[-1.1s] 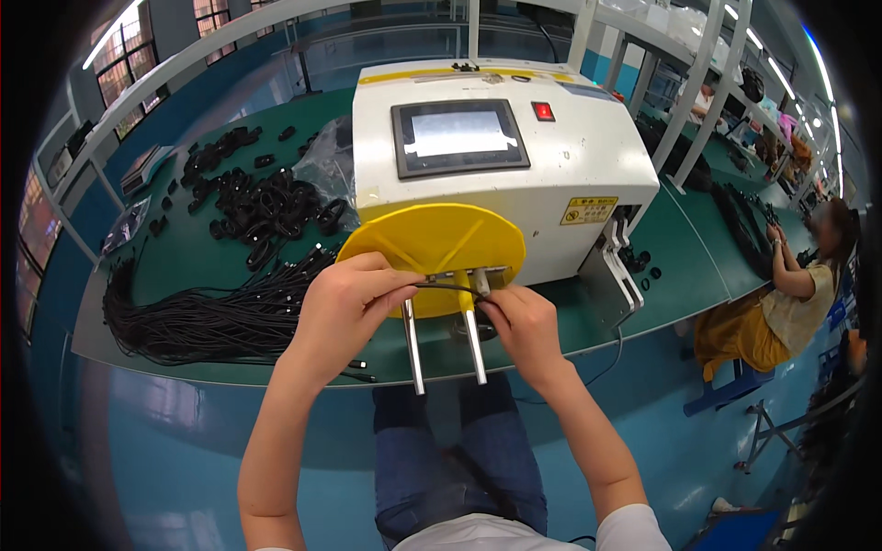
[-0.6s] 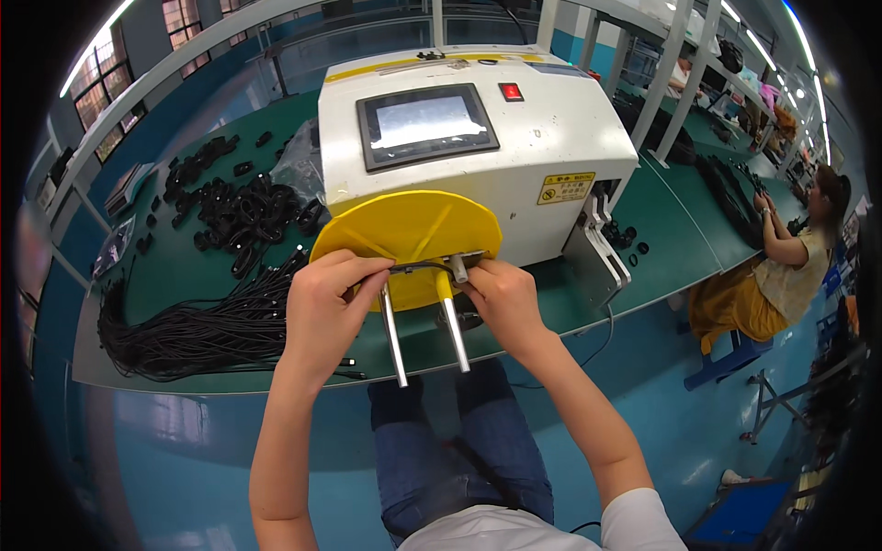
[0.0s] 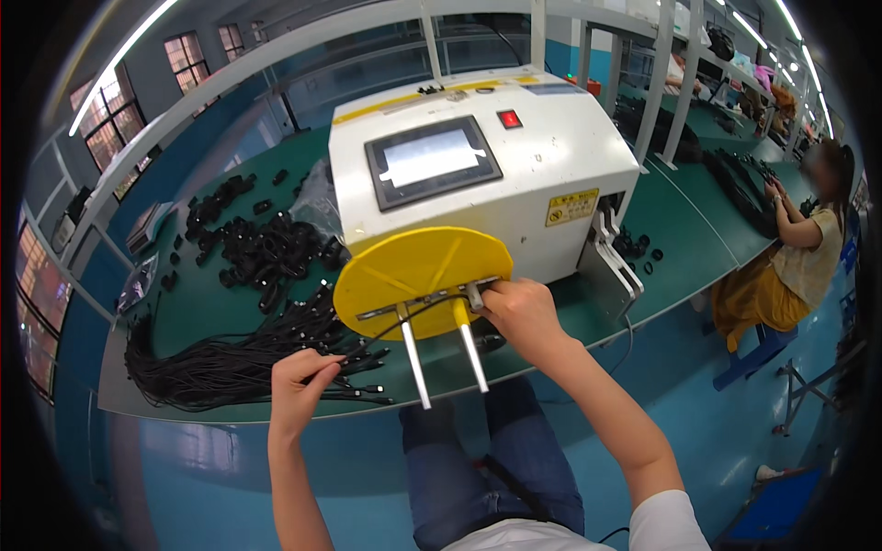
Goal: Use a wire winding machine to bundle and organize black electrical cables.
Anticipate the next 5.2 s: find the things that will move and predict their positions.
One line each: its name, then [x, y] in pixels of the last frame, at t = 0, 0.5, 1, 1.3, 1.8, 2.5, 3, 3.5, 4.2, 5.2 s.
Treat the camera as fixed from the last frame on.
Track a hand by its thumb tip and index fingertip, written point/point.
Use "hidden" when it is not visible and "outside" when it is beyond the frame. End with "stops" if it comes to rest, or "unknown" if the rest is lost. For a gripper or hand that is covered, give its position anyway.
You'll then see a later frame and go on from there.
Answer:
black electrical cable: [411, 314] [399, 323] [396, 324] [410, 331] [429, 338] [436, 338] [440, 340] [467, 332] [461, 338] [469, 433]
left hand: [334, 367]/[338, 358] [339, 364]/[342, 352] [343, 365]/[345, 353] [349, 367]/[351, 351] [371, 382]/[373, 365] [434, 388]/[438, 367] [406, 390]/[351, 334] [441, 351]/[433, 302] [436, 351]/[427, 306] [496, 448]/[496, 435]
right hand: [480, 309]/[489, 306] [517, 323]/[516, 316] [523, 339]/[523, 331] [536, 340]/[536, 335] [540, 351]/[537, 346] [496, 370]/[489, 352] [474, 373]/[466, 363] [494, 346]/[487, 328] [461, 324]/[461, 318] [487, 436]/[483, 429]

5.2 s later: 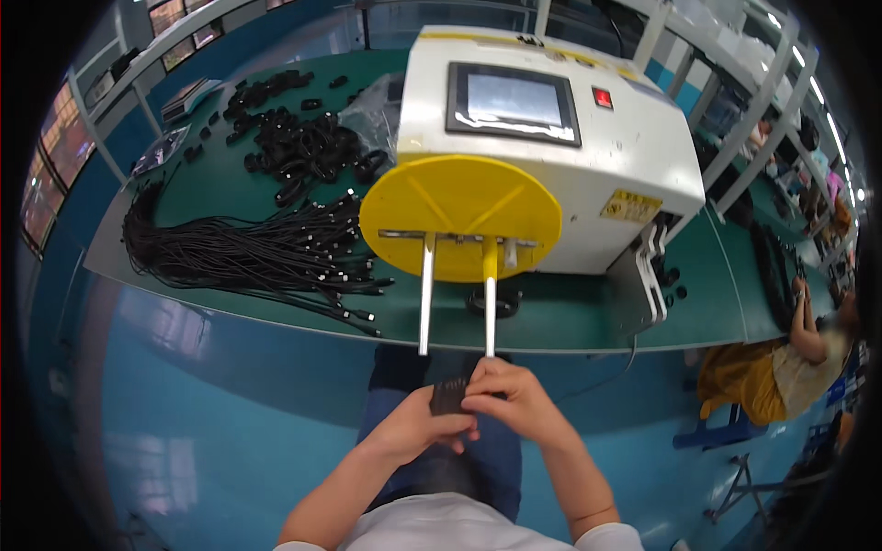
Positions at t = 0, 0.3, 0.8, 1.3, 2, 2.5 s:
black electrical cable: [448, 397] [463, 404] [452, 413] [473, 415] [490, 423] [484, 391]
small black band: hidden hidden hidden [679, 311] [515, 411] [478, 404]
left hand: [470, 421]/[473, 408] [482, 425]/[489, 414] [471, 436]/[466, 430] [487, 440]/[499, 423] [509, 449]/[500, 432] [477, 406]/[471, 387]
right hand: [466, 407]/[464, 398] [478, 415]/[477, 411] [620, 350]/[617, 346] [675, 316]/[676, 318] [522, 410]/[520, 409] [493, 404]/[488, 395]

